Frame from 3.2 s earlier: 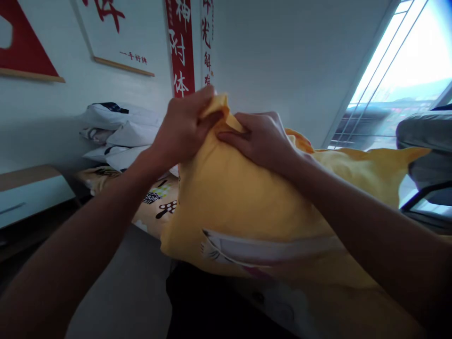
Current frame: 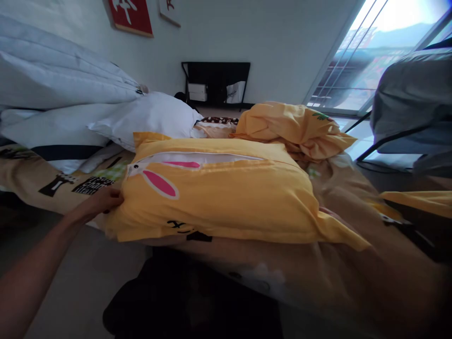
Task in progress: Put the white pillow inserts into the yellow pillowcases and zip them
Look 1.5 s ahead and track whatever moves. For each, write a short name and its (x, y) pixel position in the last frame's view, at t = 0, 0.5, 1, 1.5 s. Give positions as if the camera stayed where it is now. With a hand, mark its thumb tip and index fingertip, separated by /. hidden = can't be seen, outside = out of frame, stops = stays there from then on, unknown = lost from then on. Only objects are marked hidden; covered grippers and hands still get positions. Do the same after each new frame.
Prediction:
pillow in yellow rabbit-print pillowcase: (215, 188) (217, 194) (220, 204) (205, 200)

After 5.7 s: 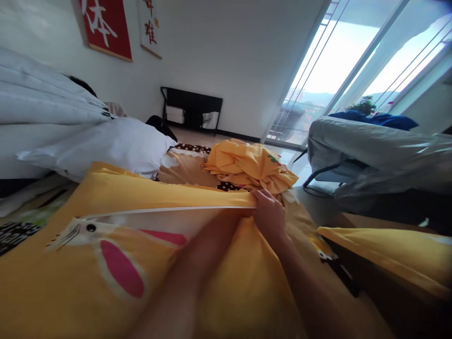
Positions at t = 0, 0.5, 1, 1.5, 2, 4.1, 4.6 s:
pillow in yellow rabbit-print pillowcase: (155, 250) (165, 253) (185, 234) (175, 224) (158, 230) (127, 219) (124, 217)

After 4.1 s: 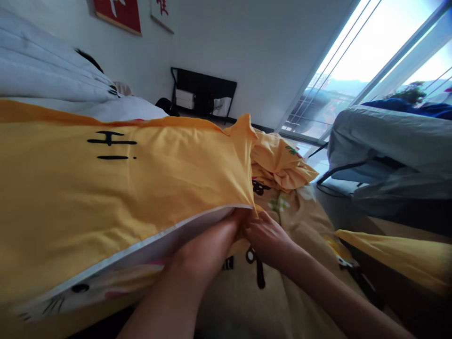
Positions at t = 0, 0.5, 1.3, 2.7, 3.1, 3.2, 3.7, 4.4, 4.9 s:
pillow in yellow rabbit-print pillowcase: (131, 202) (128, 200) (134, 207) (128, 211) (141, 203) (144, 208) (165, 202) (163, 208) (181, 277)
right hand: (252, 242)/(249, 241) (249, 229)/(249, 233) (253, 234)/(254, 239) (262, 237)/(265, 247) (278, 258)/(277, 271) (274, 247)/(273, 248) (259, 198)/(259, 207) (251, 200)/(247, 209) (316, 317)/(286, 287)

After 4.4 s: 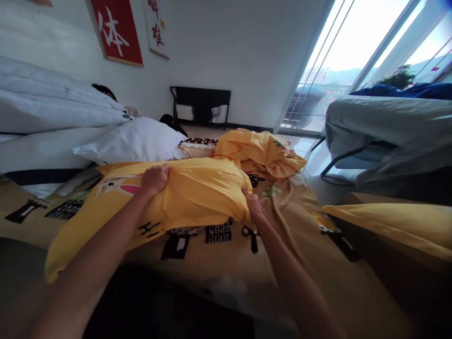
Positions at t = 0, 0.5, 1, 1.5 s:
pillow in yellow rabbit-print pillowcase: (173, 198) (186, 218) (194, 61) (190, 202)
left hand: (169, 169)/(168, 170) (162, 135)/(153, 147) unknown
right hand: (241, 186)/(241, 195) (280, 249)/(267, 241) (180, 228)/(185, 204) unknown

